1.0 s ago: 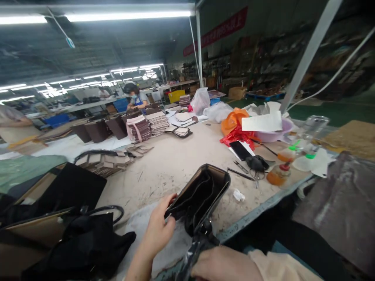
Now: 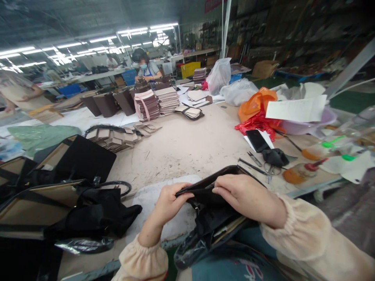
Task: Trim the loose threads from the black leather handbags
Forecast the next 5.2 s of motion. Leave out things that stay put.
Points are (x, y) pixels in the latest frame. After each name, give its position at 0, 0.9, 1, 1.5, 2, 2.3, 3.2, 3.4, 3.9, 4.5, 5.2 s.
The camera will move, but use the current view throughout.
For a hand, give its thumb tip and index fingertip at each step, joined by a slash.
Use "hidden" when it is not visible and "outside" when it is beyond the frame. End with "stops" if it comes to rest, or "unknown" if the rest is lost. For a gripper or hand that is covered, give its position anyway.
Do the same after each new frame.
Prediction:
black leather handbag: (216, 211) (221, 216) (220, 215) (217, 214) (218, 214) (220, 211) (221, 205) (220, 206) (218, 202) (219, 202) (216, 199)
left hand: (192, 193)/(194, 187) (199, 195)/(201, 186) (198, 193)/(200, 185) (194, 192)/(200, 184) (198, 197)/(200, 185) (197, 194)/(199, 185) (196, 185)/(197, 181) (196, 184)/(197, 181) (198, 184)/(197, 179) (197, 182)/(198, 178) (197, 178)/(196, 179)
right hand: (215, 189)/(219, 194) (211, 193)/(214, 196) (212, 193)/(206, 189) (207, 202)/(191, 191) (208, 199)/(200, 197) (206, 190)/(212, 193) (209, 175)/(215, 180) (209, 174)/(215, 179) (209, 173)/(216, 179) (210, 172)/(216, 178) (209, 170)/(215, 174)

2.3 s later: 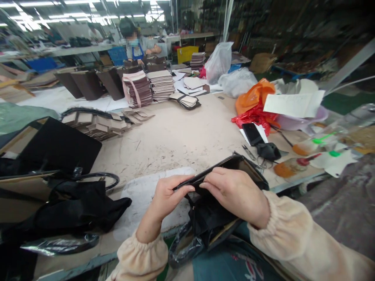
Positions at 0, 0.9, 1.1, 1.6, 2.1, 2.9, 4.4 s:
black leather handbag: (217, 207) (218, 200) (217, 200) (215, 197) (216, 197) (213, 193) (210, 188)
left hand: (193, 188)/(195, 178) (192, 179)/(193, 174) (192, 178)/(192, 174) (193, 178)/(193, 172) (193, 175)/(194, 171) (193, 172)/(191, 172) (194, 171)/(190, 176)
right hand: (204, 185)/(209, 188) (207, 168)/(213, 174) (206, 167)/(213, 173) (207, 167)/(213, 172) (208, 165)/(214, 171) (206, 163)/(212, 167) (208, 161)/(210, 156)

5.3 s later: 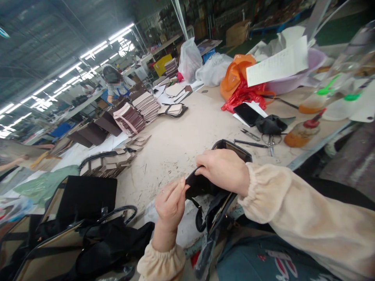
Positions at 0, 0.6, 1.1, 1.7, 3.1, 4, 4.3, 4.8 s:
black leather handbag: (211, 194) (214, 194) (214, 190) (220, 187) (219, 184) (220, 184) (220, 183) (217, 184)
left hand: (185, 190)/(187, 181) (187, 190)/(189, 182) (193, 169)/(196, 168) (194, 168)/(194, 173) (195, 170)/(195, 174) (209, 161)/(208, 161) (206, 159)/(210, 156) (206, 156)/(205, 158)
right hand: (198, 170)/(204, 170) (199, 171)/(206, 171) (203, 165)/(203, 159) (212, 154)/(211, 145) (211, 153)/(212, 153) (213, 153)/(216, 153) (215, 153)/(211, 144) (214, 152)/(218, 153)

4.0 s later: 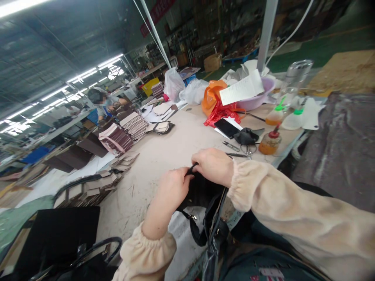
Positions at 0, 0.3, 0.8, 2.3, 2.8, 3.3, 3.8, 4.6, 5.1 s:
black leather handbag: (204, 199) (203, 198) (201, 199) (199, 194) stops
right hand: (194, 169)/(197, 168) (195, 169)/(192, 160) (195, 168)/(199, 169) (200, 161)/(207, 162) (200, 160)/(207, 161) (201, 160)/(205, 156) (199, 159)/(203, 157) stops

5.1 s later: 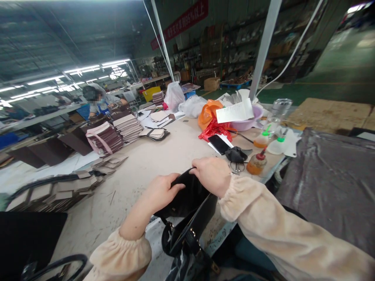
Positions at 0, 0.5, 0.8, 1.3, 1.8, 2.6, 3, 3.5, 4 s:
left hand: (183, 186)/(182, 183) (182, 181)/(179, 186) (188, 175)/(187, 178) (189, 174)/(187, 180) (190, 176)/(188, 181) (192, 171)/(191, 175) (190, 168)/(188, 173) (191, 169)/(195, 166) (190, 176)/(189, 171)
right hand: (192, 170)/(197, 171) (192, 170)/(197, 171) (194, 171)/(198, 170) (199, 170)/(200, 168) (198, 169)/(200, 169) (199, 166)/(201, 168) (208, 175)/(203, 167) (245, 223)/(236, 217) (263, 243)/(255, 240)

